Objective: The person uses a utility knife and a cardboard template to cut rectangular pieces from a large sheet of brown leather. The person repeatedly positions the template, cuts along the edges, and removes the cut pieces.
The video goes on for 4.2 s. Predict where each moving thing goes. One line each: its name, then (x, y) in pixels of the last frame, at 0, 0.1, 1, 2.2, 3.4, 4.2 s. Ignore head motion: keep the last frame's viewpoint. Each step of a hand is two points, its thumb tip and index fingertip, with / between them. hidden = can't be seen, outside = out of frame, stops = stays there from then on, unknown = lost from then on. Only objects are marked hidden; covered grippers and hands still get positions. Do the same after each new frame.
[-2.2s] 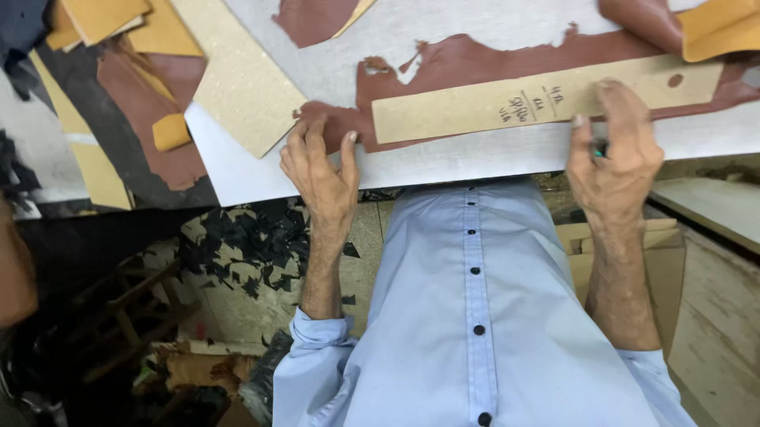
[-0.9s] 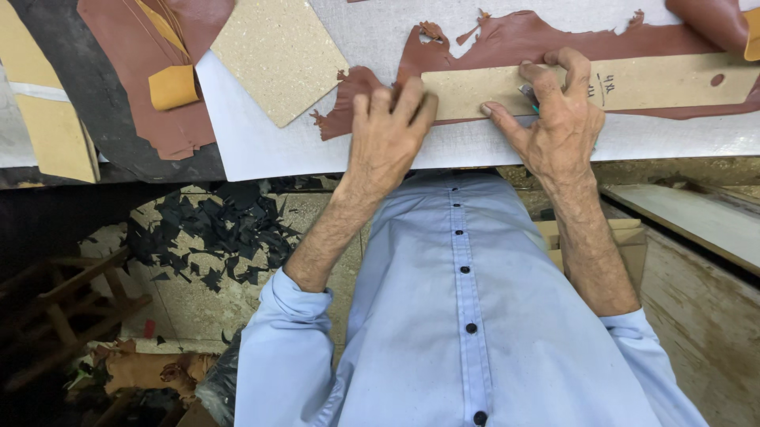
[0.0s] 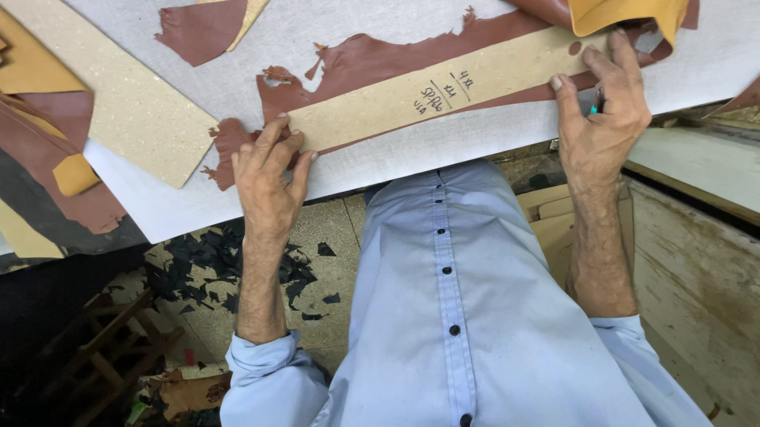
long labeled cardboard template: (449, 91) (445, 90) (438, 75) (413, 81) (427, 77) (439, 78)
teal utility knife: (595, 106) (593, 104) (585, 49) outside hidden (612, 76)
large brown leather sheet with tan back: (606, 14) (606, 14) outside outside hidden outside
left hand: (315, 157)/(298, 139) (312, 160)/(297, 142) (437, 152)/(433, 83) (440, 169)/(412, 89) (456, 170)/(421, 85) (320, 147)/(302, 126)
right hand: (562, 85)/(588, 61) (557, 83)/(583, 59) (585, 39)/outside outside unknown

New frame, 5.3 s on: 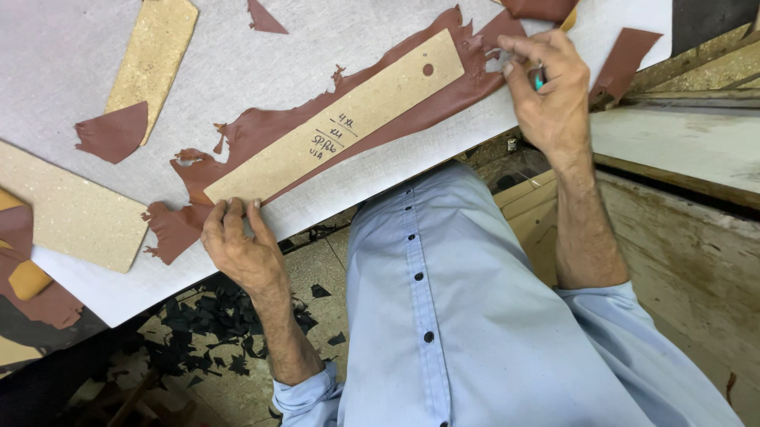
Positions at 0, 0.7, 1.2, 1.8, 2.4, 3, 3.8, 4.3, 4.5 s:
long labeled cardboard template: (338, 126) (336, 128) (353, 115) (346, 123) (339, 126) (352, 108) (355, 104) (352, 114) (344, 123)
teal utility knife: (538, 78) (491, 113) (508, 94) (502, 104) (492, 107) (509, 77) (526, 60) (507, 90) (492, 107)
right hand: (507, 68)/(497, 46) (488, 106)/(463, 71) (508, 99)/(482, 67) (500, 99)/(479, 61) (490, 104)/(467, 61) (490, 82)/(483, 48) (501, 62)/(499, 33) (485, 76)/(485, 55) (472, 88)/(477, 61)

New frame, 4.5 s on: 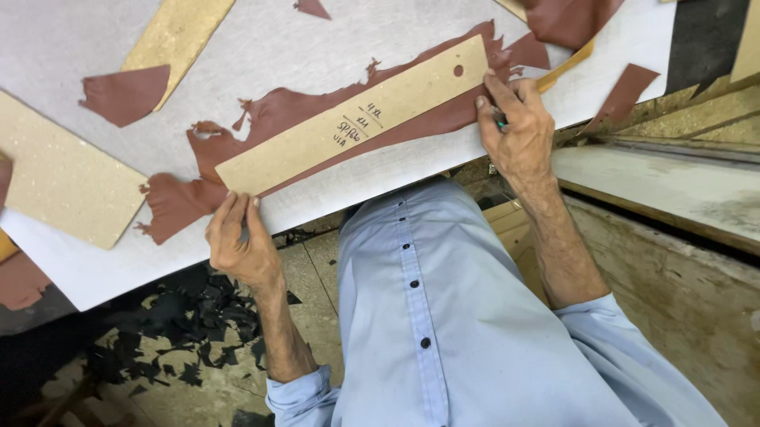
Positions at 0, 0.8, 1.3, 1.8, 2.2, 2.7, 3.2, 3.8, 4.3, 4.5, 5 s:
long labeled cardboard template: (359, 121) (357, 118) (358, 119) (371, 107) (390, 99) (394, 116) (367, 139) (349, 129) (349, 134) (349, 131) (383, 110)
teal utility knife: (500, 121) (495, 121) (523, 66) (463, 72) (268, 135) (270, 153) (582, 31) (487, 61) (481, 60) (494, 115) (458, 160)
left hand: (253, 203)/(243, 195) (382, 171)/(343, 135) (426, 189)/(384, 115) (397, 190)/(336, 128) (404, 205)/(354, 144) (405, 219)/(352, 160) (380, 233)/(330, 168) (426, 113)/(433, 74) (429, 122)/(458, 66) (430, 113)/(459, 60) (342, 109)/(362, 84)
right hand: (483, 102)/(491, 77) (479, 103)/(487, 76) (516, 58)/(529, 57) (455, 76)/(457, 60) (284, 133)/(265, 127) (303, 160)/(277, 146) (493, 56)/(479, 47) (487, 74)/(493, 58) (494, 87)/(491, 65) (502, 132)/(503, 112) (448, 165)/(453, 146)

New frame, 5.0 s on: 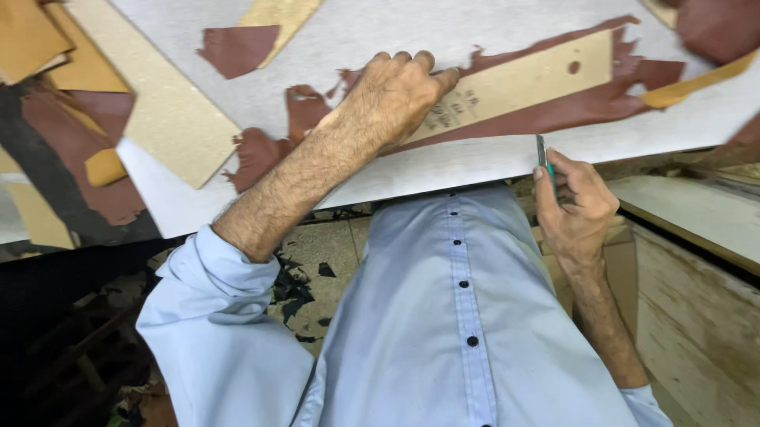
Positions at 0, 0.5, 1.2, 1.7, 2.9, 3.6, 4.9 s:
long labeled cardboard template: (473, 101) (497, 108) (501, 110) (501, 113) (466, 127) (456, 137) (439, 158)
teal utility knife: (546, 166) (463, 180) (365, 195) (434, 168) (640, 106) (680, 124) (582, 276)
rectangular brown leather strip: hidden hidden hidden hidden hidden (483, 91) (423, 161)
tapered brown leather offcut: hidden hidden hidden hidden hidden (592, 120) (630, 135)
left hand: (431, 93)/(458, 71) (435, 105)/(476, 90) (395, 135)/(478, 96) (392, 145)/(479, 101) (476, 96)/(549, 75) (460, 168)/(474, 118) (473, 227)/(463, 172)
right hand: (534, 170)/(545, 151) (347, 164)/(345, 149) (373, 214)/(371, 193) (373, 185)/(360, 173) (546, 126)/(549, 123) (652, 95)/(676, 78) (513, 252)/(502, 230)

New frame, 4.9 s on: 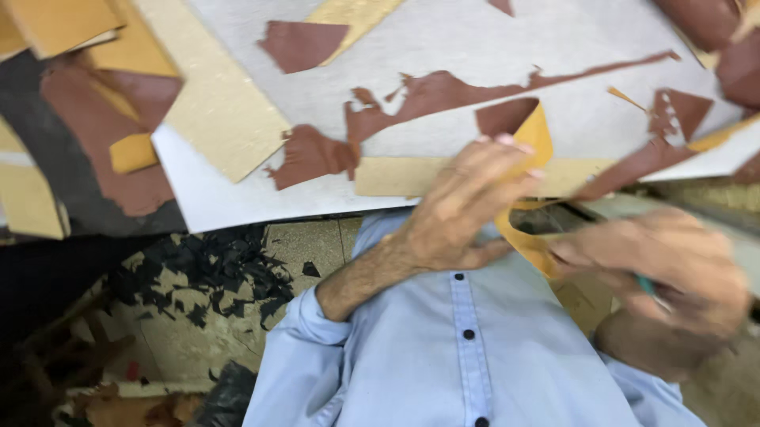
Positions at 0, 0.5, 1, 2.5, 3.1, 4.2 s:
long labeled cardboard template: (475, 177) (475, 177) (475, 177) (693, 88) outside outside
teal utility knife: (647, 287) hidden hidden (690, 182) outside (663, 23)
large brown leather sheet with tan back: (718, 30) (718, 30) (718, 30) (718, 30) (718, 30) (550, 78)
rectangular brown leather strip: (522, 178) (277, 164) (151, 151) (98, 143) stops
tapered brown leather offcut: (641, 160) (641, 160) (641, 160) (641, 160) (632, 138) hidden
left hand: (510, 237)/(512, 186) (327, 232)/(331, 217) (221, 231)/(221, 225) (427, 144)/(425, 123) (626, 164)/(646, 156) (196, 138)/(227, 134)
right hand: (572, 263)/(571, 243) (264, 137)/(224, 90) unknown

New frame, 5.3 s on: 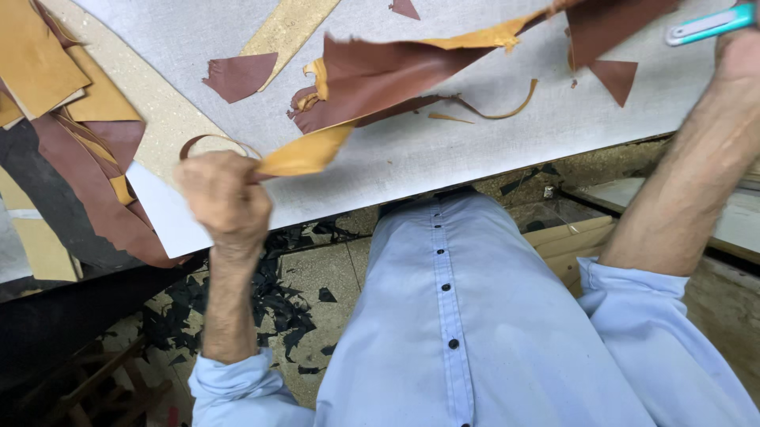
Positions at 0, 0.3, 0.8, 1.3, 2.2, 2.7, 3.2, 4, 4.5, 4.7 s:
teal utility knife: (710, 25) (666, 74) (482, 147) (471, 162) (433, 167) (444, 155) (453, 158) (489, 163) (457, 194) (469, 192)
ragged brown leather piece: (313, 109) (313, 109) (335, 107) (218, 133) (196, 129) (196, 129) (196, 129) (160, 113) stops
large brown leather sheet with tan back: (439, 65) (539, 60) (533, 58) (533, 58) (499, 76) (510, 78) (495, 75) (496, 79) (480, 76) (480, 76)
short speckled cardboard template: (289, 26) (289, 26) (289, 26) (289, 26) (289, 26) (289, 26) (289, 26) (289, 26) (325, 30) (438, 78)
small brown leather scrap: (240, 75) (240, 75) (240, 75) (240, 75) (240, 75) (240, 75) (240, 75) (240, 75) (292, 84) (392, 121)
left hand: (249, 159)/(251, 167) (351, 219)/(352, 197) (345, 116)/(324, 101) (194, 100)/(159, 70) (348, 127)/(325, 92) (374, 139)/(377, 96) (317, 157)/(317, 149) (316, 73)/(287, 18) (324, 85)/(297, 34) (399, 120)/(391, 70)
right hand: outside (648, 55)/(653, 44) (467, 145)/(478, 132) (444, 151)/(454, 124) (412, 155)/(424, 118) (395, 147)/(437, 84) (386, 154)/(431, 91) (424, 144)/(482, 93) (437, 166)/(451, 137) (451, 163)/(464, 136)

